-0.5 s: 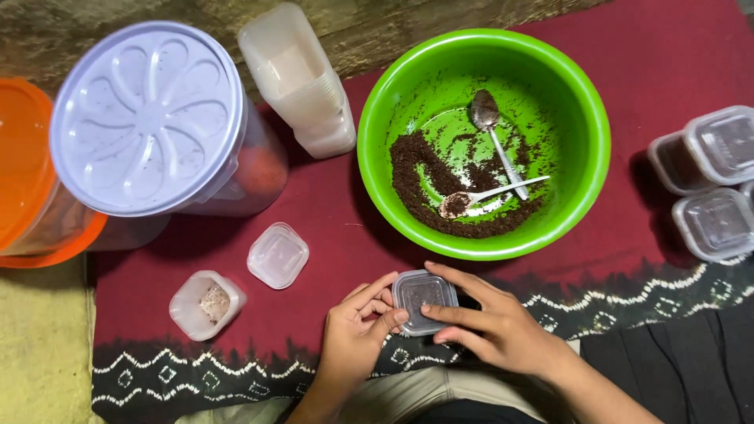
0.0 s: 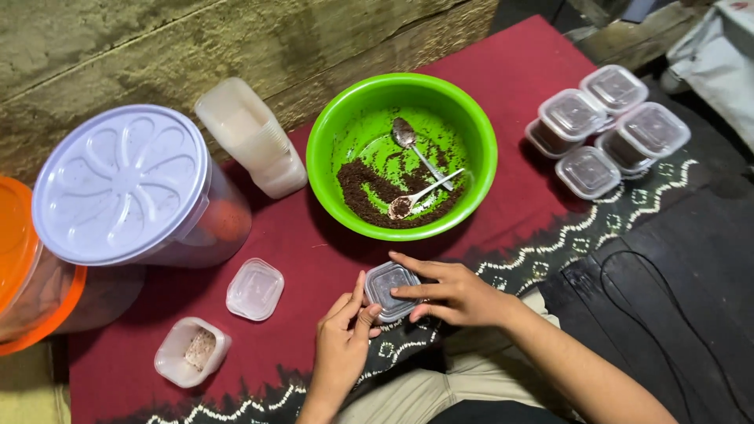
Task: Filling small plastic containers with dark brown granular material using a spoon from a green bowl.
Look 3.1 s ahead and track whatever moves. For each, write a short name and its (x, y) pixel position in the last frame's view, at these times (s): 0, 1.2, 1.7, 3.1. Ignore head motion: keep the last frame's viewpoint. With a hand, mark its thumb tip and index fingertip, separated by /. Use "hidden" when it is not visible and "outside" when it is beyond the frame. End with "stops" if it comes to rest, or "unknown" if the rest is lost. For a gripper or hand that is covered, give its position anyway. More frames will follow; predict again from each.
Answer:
small lidded plastic container of brown granules: (392, 291) (397, 298) (501, 295) (622, 153)
left hand: (376, 305)/(365, 272) (389, 321)/(363, 278) (481, 323)/(469, 287) (591, 190)/(584, 156)
right hand: (411, 320)/(392, 293) (418, 323)/(402, 306) (515, 324)/(515, 300) (600, 175)/(635, 149)

